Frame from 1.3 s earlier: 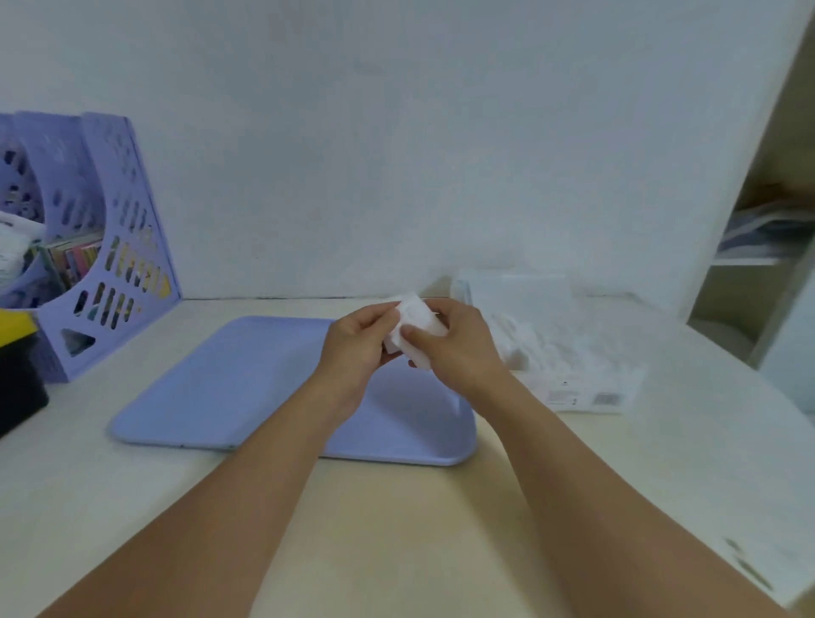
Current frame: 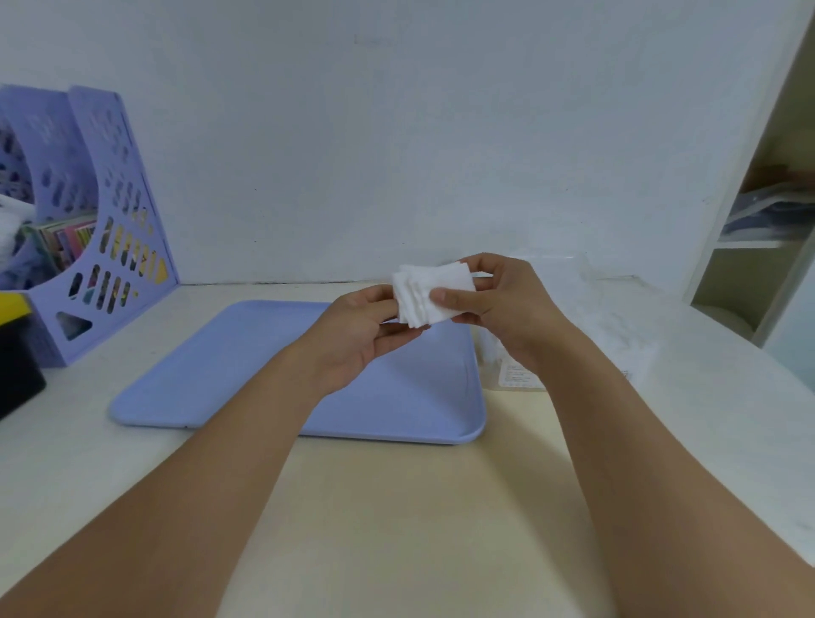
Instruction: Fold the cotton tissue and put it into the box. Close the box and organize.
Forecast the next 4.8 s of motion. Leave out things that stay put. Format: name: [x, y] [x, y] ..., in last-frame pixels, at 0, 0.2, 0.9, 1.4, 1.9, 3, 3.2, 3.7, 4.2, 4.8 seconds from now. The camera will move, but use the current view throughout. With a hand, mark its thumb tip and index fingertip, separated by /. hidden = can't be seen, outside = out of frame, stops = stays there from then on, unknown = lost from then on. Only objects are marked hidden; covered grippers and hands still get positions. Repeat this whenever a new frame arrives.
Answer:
white cotton tissue: [430, 293] [438, 289] [438, 279] [423, 302] [523, 291] hidden hidden hidden hidden hidden
clear plastic tissue box with hinged lid: [579, 344] [579, 344] [579, 344] [579, 344] [579, 344] [565, 349] [570, 344] [558, 345] [577, 339] [593, 351]
left hand: [411, 307]/[422, 295] [416, 313]/[428, 300] [410, 294]/[416, 297] [416, 279]/[453, 306] [519, 342]/[495, 304] [516, 366]/[510, 356] [516, 362]/[508, 343] [519, 304]/[487, 287] [442, 252]/[480, 259] [553, 365]/[548, 328]
right hand: [435, 296]/[446, 276] [444, 292]/[454, 280] [446, 266]/[447, 281] [414, 291]/[426, 251] [505, 269]/[513, 286] [517, 342]/[535, 347] [536, 292]/[545, 304] [556, 313]/[576, 300] [625, 295]/[607, 281] [591, 376]/[583, 319]

